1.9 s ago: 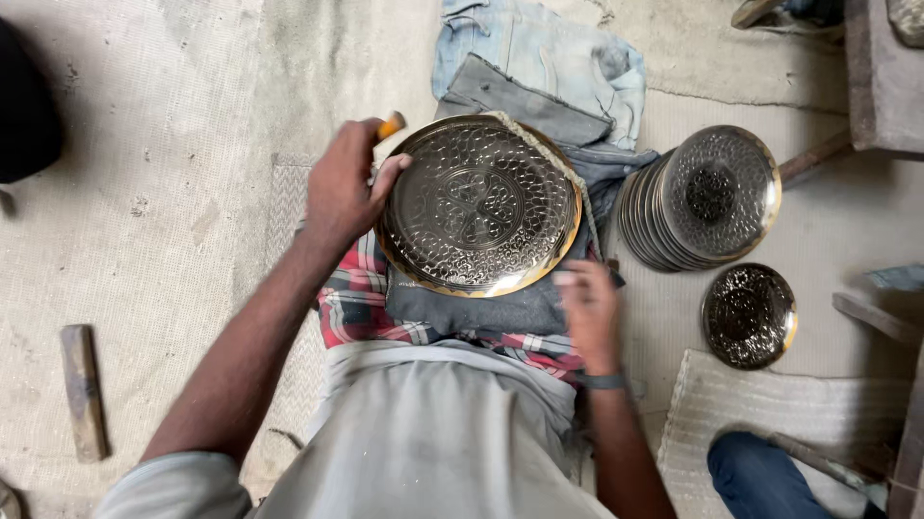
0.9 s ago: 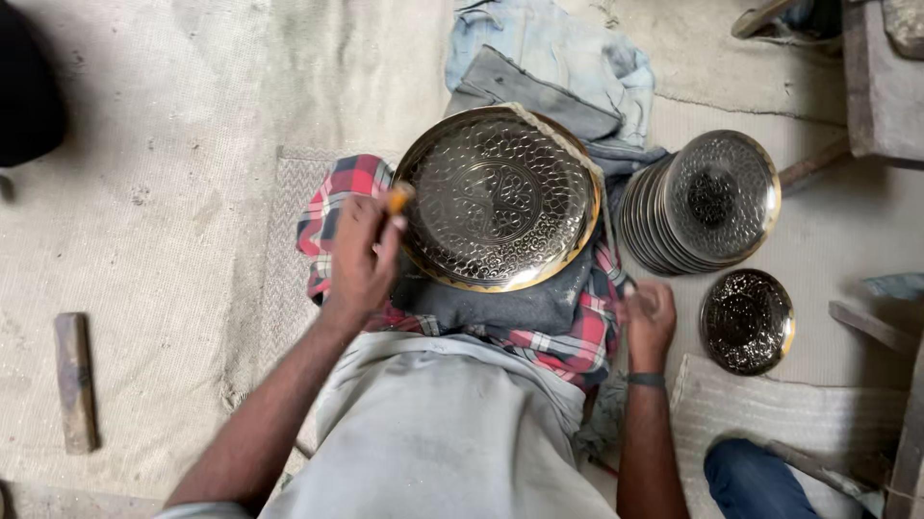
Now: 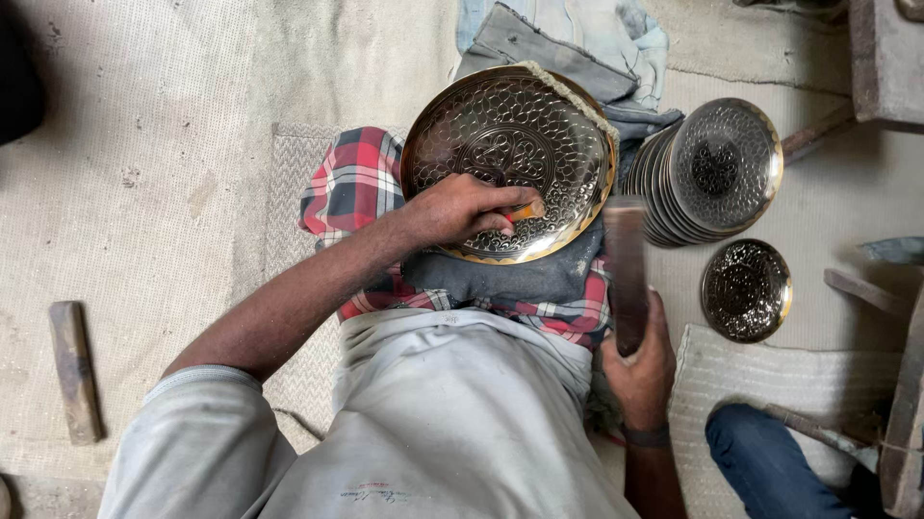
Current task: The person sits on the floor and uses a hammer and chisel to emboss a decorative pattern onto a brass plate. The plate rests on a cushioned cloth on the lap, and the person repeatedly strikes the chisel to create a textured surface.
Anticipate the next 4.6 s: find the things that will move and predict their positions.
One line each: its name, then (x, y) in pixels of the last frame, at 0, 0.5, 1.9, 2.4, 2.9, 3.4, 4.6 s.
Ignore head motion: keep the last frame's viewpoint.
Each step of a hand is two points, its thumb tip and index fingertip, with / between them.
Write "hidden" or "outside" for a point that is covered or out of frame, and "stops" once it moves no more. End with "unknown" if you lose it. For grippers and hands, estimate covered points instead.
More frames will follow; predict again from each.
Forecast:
long dark wooden mallet bar: (627, 281) (637, 253) (619, 265) (637, 286) (613, 283) (690, 284) (599, 251)
left hand: (512, 234)/(540, 194) (518, 231)/(542, 190) (519, 230)/(555, 200) (521, 232)/(558, 206) (520, 232)/(557, 209) (519, 230)/(556, 207) (499, 232)/(520, 190)
right hand: (610, 334)/(650, 295) (612, 315)/(645, 258) (606, 315)/(654, 270) (603, 330)/(658, 287) (607, 332)/(655, 289) (619, 319)/(685, 295) (610, 303)/(633, 234)

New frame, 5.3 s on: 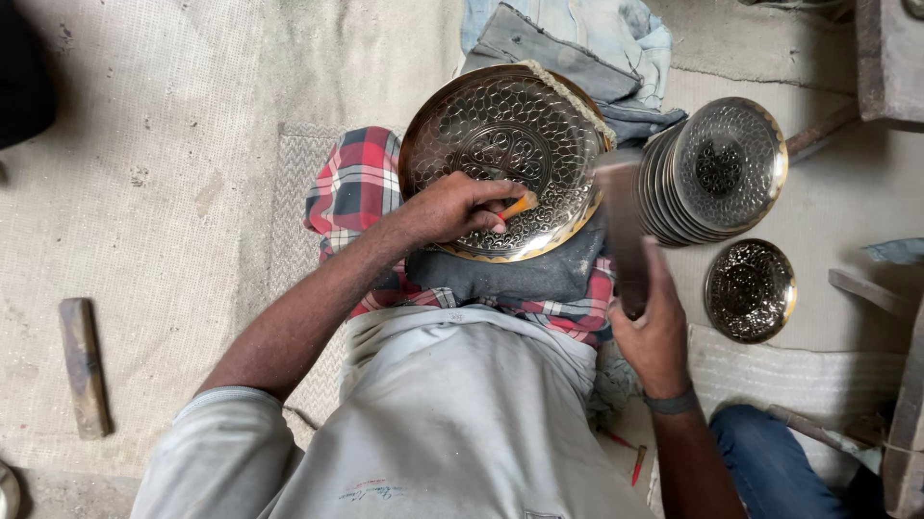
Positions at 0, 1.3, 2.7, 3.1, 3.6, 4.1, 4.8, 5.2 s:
small orange chisel: (515, 208) (514, 223) (506, 220) (483, 210) stops
long dark wooden mallet bar: (625, 245) (588, 268) (586, 266) (575, 229) (591, 210) (601, 242) (602, 235) (590, 221)
left hand: (507, 232)/(531, 191) (501, 244)/(527, 210) (497, 239)/(521, 206) (483, 237)/(483, 192) (484, 235)/(485, 190) (481, 234)/(483, 189) (481, 232)/(486, 190) (479, 234)/(478, 195)
right hand: (613, 309)/(634, 242) (598, 316)/(635, 258) (590, 321)/(617, 260) (600, 279)/(607, 212) (608, 261)/(611, 189) (610, 272)/(612, 200) (607, 262)/(618, 192) (610, 276)/(615, 202)

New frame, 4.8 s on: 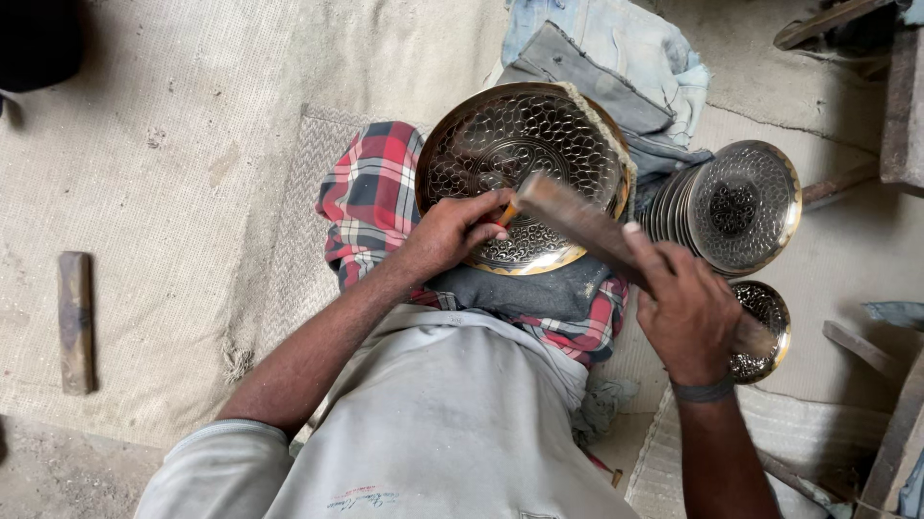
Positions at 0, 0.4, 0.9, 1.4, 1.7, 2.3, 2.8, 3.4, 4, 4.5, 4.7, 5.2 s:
small orange chisel: (508, 213) (506, 213) (504, 209) (505, 209) (506, 211) (488, 214) (492, 214) (493, 211) (491, 211) (461, 168) (469, 192) (450, 221)
long dark wooden mallet bar: (632, 259) (618, 242) (630, 217) (629, 222) (618, 252) (621, 249) (633, 233) (621, 233) (666, 183) (640, 172) (637, 148) (578, 217)
left hand: (508, 236)/(519, 194) (504, 238)/(509, 197) (505, 240)/(507, 197) (505, 238)/(509, 194) (505, 237)/(510, 195) (499, 240)/(483, 199) (499, 242)/(486, 202) (499, 238)/(490, 196) (499, 237)/(488, 197) (472, 193)/(458, 152) (480, 217)/(464, 176) (471, 232)/(446, 209)
right hand: (630, 286)/(659, 220) (628, 299)/(647, 227) (627, 289)/(637, 216) (621, 292)/(635, 217) (629, 296)/(635, 222) (627, 286)/(625, 212) (634, 262)/(622, 185) (633, 269)/(622, 191) (629, 251)/(683, 167) (592, 233)/(659, 184) (606, 214)/(665, 153) (593, 266)/(609, 212)

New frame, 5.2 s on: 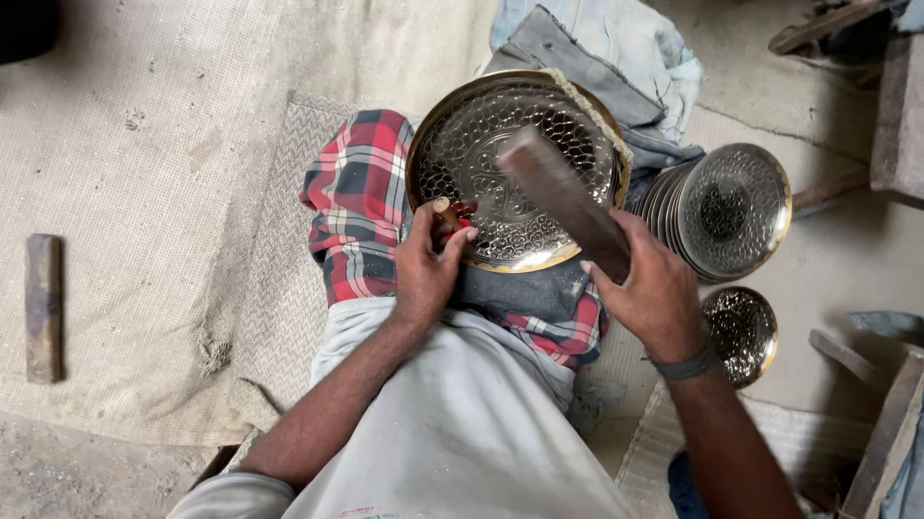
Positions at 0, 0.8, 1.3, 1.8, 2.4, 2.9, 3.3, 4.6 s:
small orange chisel: (449, 216) (453, 222) (454, 214) (455, 215) (450, 223) (430, 190) (537, 185) (540, 186)
long dark wooden mallet bar: (580, 216) (621, 200) (600, 191) (578, 193) (601, 201) (587, 164) (643, 271) (634, 217)
left hand: (470, 229)/(445, 203) (471, 231)/(451, 203) (473, 233)/(453, 203) (474, 235)/(453, 199) (469, 234)/(452, 210) (464, 210)/(443, 190) (531, 213)/(544, 167) (535, 212)/(546, 166)
right hand: (594, 266)/(612, 212) (604, 211)/(576, 160) (616, 204)/(579, 167) (619, 219)/(587, 167) (591, 218)/(551, 161) (614, 234)/(623, 173) (601, 319)/(636, 291) (661, 281)/(680, 220)

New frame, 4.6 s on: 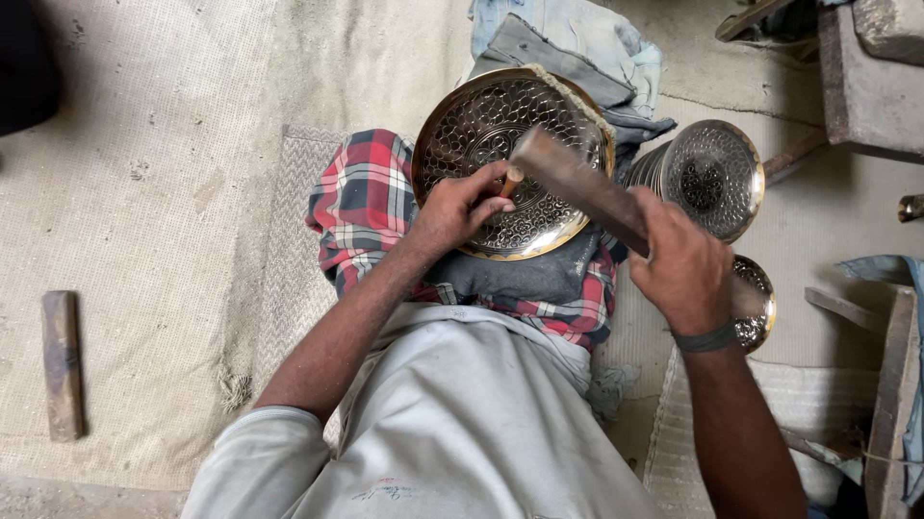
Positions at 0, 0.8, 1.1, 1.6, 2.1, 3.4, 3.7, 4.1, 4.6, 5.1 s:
small orange chisel: (510, 183) (511, 179) (511, 177) (532, 194) (530, 199) (529, 208) (532, 211) (529, 215) (526, 220) (532, 233)
long dark wooden mallet bar: (599, 199) (606, 206) (612, 212) (675, 221) (622, 236) (643, 248) (609, 255) (620, 255) (605, 274) (608, 267)
left hand: (509, 208)/(512, 165) (511, 203)/(516, 162) (514, 202)/(521, 157) (520, 216)/(541, 176) (519, 222)/(543, 183) (514, 225)/(547, 197) (513, 226)/(546, 201) (511, 231)/(546, 205) (509, 233)/(545, 211) (518, 250)/(551, 222)
right hand: (634, 254)/(639, 194) (638, 266)/(650, 207) (617, 266)/(638, 213) (617, 267)/(656, 229) (610, 281)/(643, 233) (607, 291)/(637, 259) (603, 301)/(629, 261) (603, 302)/(631, 262) (596, 309)/(625, 270) (593, 318)/(616, 281)

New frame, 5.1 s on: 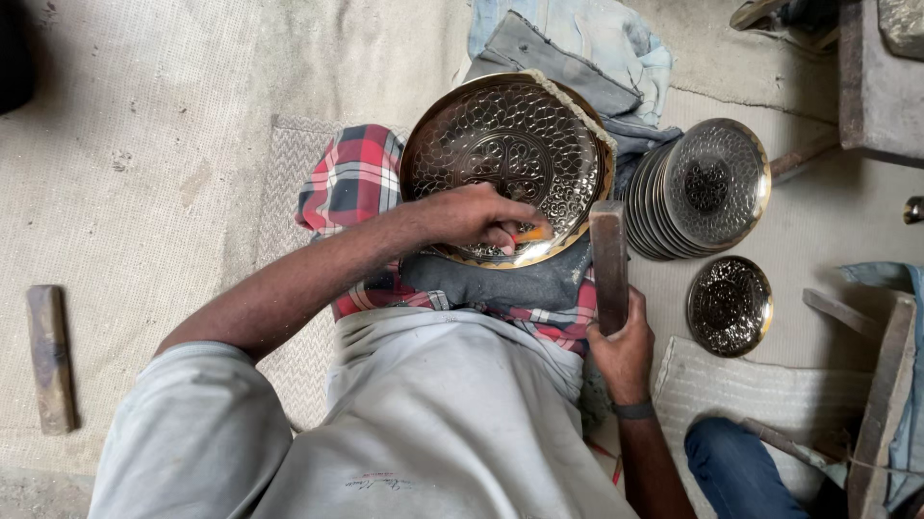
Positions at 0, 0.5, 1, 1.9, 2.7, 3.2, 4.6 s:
long dark wooden mallet bar: (609, 271) (589, 295) (633, 287) (614, 292) (602, 289) (632, 280) (628, 268)
left hand: (515, 252)/(550, 224) (515, 258)/(555, 242) (515, 250)/(550, 223) (517, 252)/(551, 227) (513, 253)/(549, 234) (516, 245)/(548, 216) (517, 242)/(545, 211)
right hand: (592, 323)/(618, 286) (594, 342)/(618, 307) (607, 328)/(642, 292) (603, 332)/(630, 294) (595, 335)/(624, 299) (603, 328)/(636, 293) (612, 311)/(641, 272)

